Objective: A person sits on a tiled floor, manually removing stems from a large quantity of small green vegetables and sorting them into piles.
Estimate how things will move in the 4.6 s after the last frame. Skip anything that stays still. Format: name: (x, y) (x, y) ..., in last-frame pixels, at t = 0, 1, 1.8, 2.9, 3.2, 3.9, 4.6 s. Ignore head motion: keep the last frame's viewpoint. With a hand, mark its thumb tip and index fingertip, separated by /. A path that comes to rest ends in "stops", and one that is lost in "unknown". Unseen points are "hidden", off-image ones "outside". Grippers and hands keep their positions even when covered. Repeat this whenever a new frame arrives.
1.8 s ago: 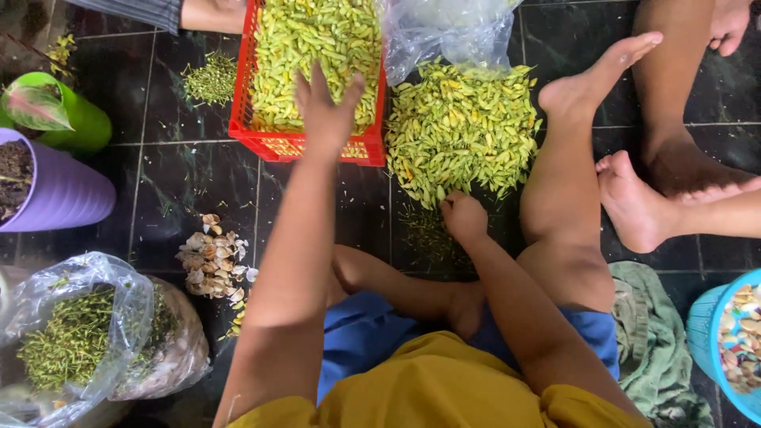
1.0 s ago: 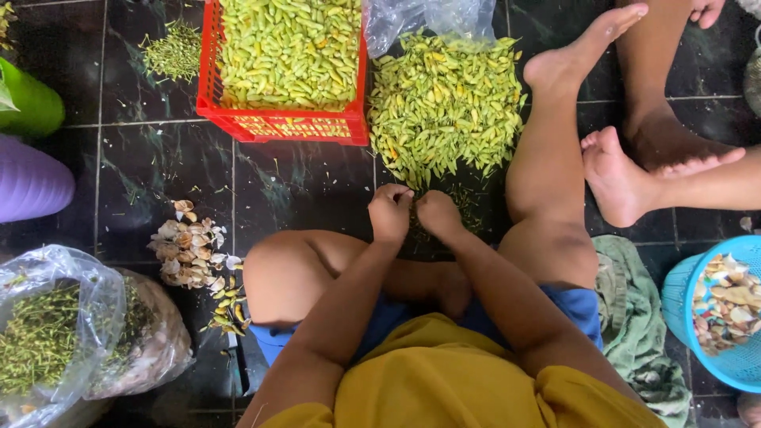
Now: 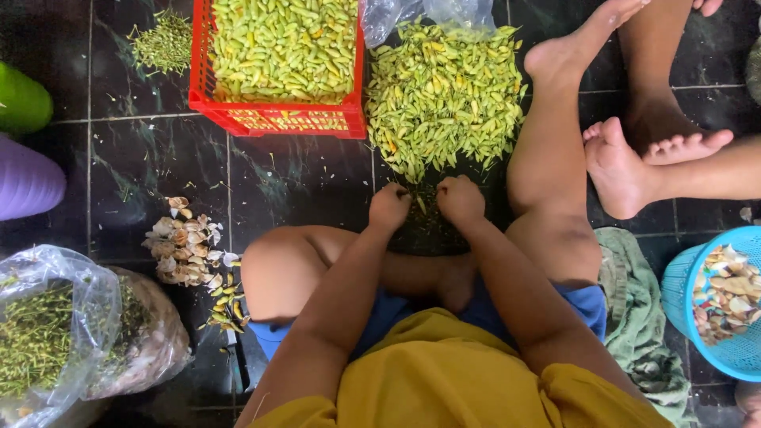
left hand: (406, 195)/(404, 192) (417, 211)/(419, 221) (406, 186)/(406, 198) (403, 186)/(398, 189) (400, 178)/(398, 185) (424, 203)/(416, 196) (417, 199)/(418, 198)
right hand: (439, 189)/(440, 192) (432, 181)/(431, 177) (419, 206)/(419, 204) (414, 185)/(418, 184) (426, 185)/(427, 181) (418, 195)/(419, 190) (435, 188)/(433, 186)

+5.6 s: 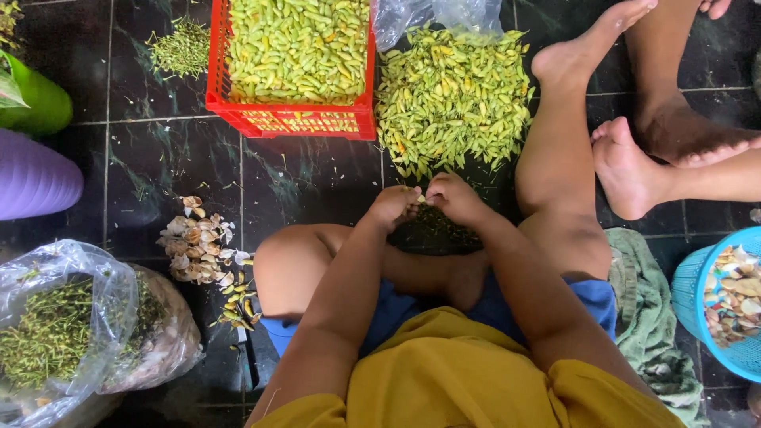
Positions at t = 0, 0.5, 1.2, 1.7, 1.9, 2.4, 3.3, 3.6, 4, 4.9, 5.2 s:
handful of small green chilies: (417, 201) (400, 203) (418, 212) (412, 199) (407, 205) (416, 206) (420, 203) (422, 202) (411, 205) (405, 205) (404, 203)
left hand: (418, 187)/(416, 195) (404, 182)/(403, 183) (425, 197)/(419, 206) (412, 184)/(412, 183) (414, 187)/(412, 187) (421, 198)/(418, 198) (423, 198)/(418, 197) (430, 208)/(426, 204) (417, 190)/(423, 188) (414, 183)/(415, 185) (418, 183)/(414, 185)
right hand: (426, 202)/(430, 199) (426, 185)/(435, 182) (433, 214)/(431, 215) (432, 188)/(440, 187) (433, 188)/(440, 186) (433, 198)/(432, 198) (434, 187)/(435, 183) (433, 195)/(435, 197) (443, 180)/(454, 175) (453, 177)/(464, 181) (446, 172)/(456, 174)

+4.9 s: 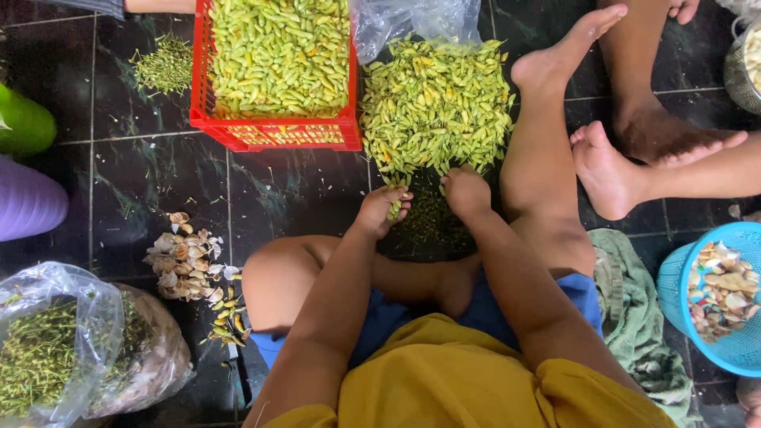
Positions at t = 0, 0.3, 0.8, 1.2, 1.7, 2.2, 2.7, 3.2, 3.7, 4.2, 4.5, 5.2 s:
handful of small green chilies: (395, 209) (394, 207) (390, 206) (395, 206) (410, 201) (314, 99) hidden hidden hidden hidden hidden hidden
left hand: (403, 187)/(405, 190) (407, 188)/(403, 189) (396, 186)/(397, 191) (404, 188)/(401, 192) (419, 207)/(414, 205) (297, 79)/(308, 77) (366, 140)/(362, 140) (396, 195)/(391, 196) (400, 194)/(397, 195) (386, 189)/(387, 187) (395, 188)/(396, 198) (389, 183)/(390, 189)
right hand: (442, 181)/(453, 184) (434, 176)/(444, 177) (412, 210)/(417, 211) (444, 183)/(450, 192) (418, 195)/(421, 194) (428, 189)/(426, 188) (402, 182)/(400, 177) (397, 204)/(398, 198) (410, 197)/(413, 199) (412, 185)/(419, 190) (393, 197)/(396, 190) (415, 190)/(422, 189)

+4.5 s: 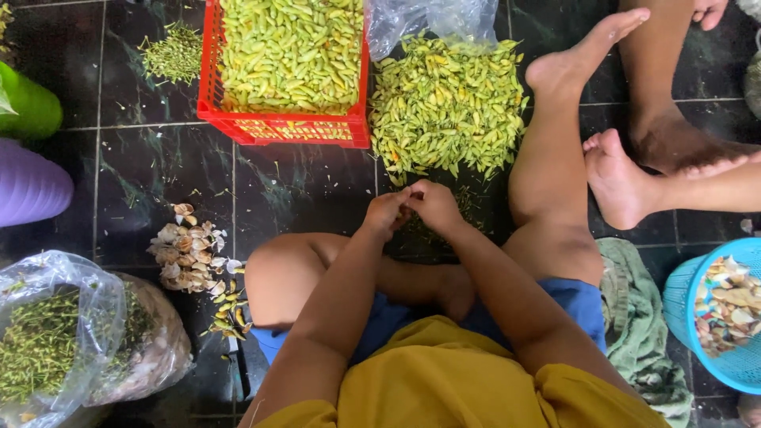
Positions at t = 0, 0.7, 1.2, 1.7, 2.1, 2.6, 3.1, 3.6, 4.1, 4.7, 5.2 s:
handful of small green chilies: hidden (404, 195) (396, 205) (424, 192) hidden hidden hidden (419, 204) (410, 202) (400, 201) (401, 203)
left hand: (405, 192)/(406, 202) (399, 187)/(400, 192) (388, 187)/(394, 189) (426, 192)/(419, 191) (421, 195)/(416, 198) (406, 195)/(409, 196) (403, 194)/(405, 195) (422, 207)/(420, 202) (402, 192)/(399, 193) (398, 190)/(404, 193) (415, 197)/(405, 199)
right hand: (403, 201)/(406, 193) (425, 195)/(432, 193) (410, 169)/(422, 160) (430, 194)/(428, 187) (437, 197)/(443, 204) (431, 185)/(435, 173) (422, 187)/(431, 192) (425, 195)/(427, 197) (418, 196)/(424, 195) (429, 200)/(424, 204) (425, 182)/(429, 183)

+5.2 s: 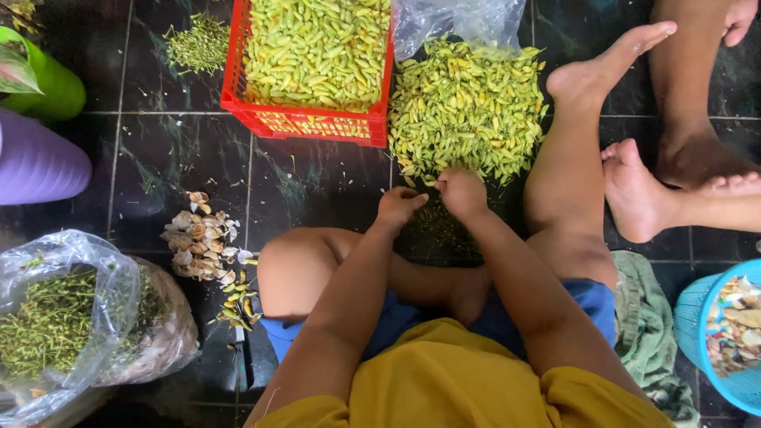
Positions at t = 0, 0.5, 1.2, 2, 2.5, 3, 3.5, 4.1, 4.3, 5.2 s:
handful of small green chilies: (411, 204) (411, 206) (424, 206) (428, 205) (430, 204) (428, 207) (414, 193) (426, 205) stops
left hand: (425, 198)/(414, 200) (413, 192)/(412, 197) (426, 208)/(423, 205) (409, 197)/(409, 197) (429, 206)/(427, 203) (432, 209)/(432, 206) (426, 196)/(422, 193) (438, 212)/(430, 205) (435, 206)/(434, 201) (427, 202)/(419, 201)
right hand: (436, 184)/(440, 185) (426, 199)/(430, 201) (427, 196)/(431, 196) (428, 188)/(436, 197) (433, 195)/(437, 198) (437, 201)/(440, 204) (458, 193)/(452, 191) (436, 200)/(440, 200) (442, 195)/(444, 203) (445, 194)/(443, 191)

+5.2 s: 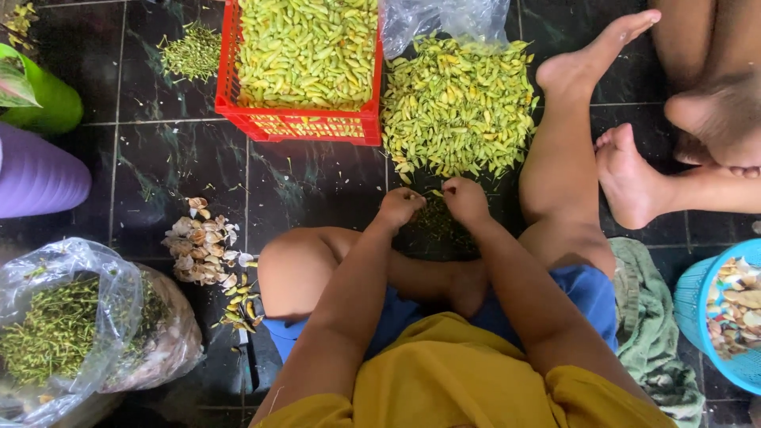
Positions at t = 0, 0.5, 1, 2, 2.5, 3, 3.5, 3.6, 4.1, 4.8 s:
handful of small green chilies: (427, 204) (425, 205) (429, 205) (402, 206) hidden hidden hidden hidden hidden hidden
handful of small green chilies: hidden hidden hidden hidden hidden hidden (418, 186) (416, 192) (405, 205) hidden
left hand: (425, 200)/(419, 200) (435, 210)/(426, 205) (432, 204)/(430, 199) (401, 181)/(406, 190) (350, 49)/(332, 50) (402, 177)/(396, 170) (420, 190)/(414, 182) (419, 193)/(411, 187) (413, 211)/(402, 198) (407, 193)/(411, 198)
right hand: (443, 192)/(442, 189) (435, 196)/(435, 192) (444, 192)/(443, 196) (436, 190)/(430, 186) (444, 177)/(440, 180) (442, 181)/(442, 181) (424, 187)/(425, 182) (423, 190)/(423, 187) (415, 210)/(413, 206) (435, 183)/(432, 180)

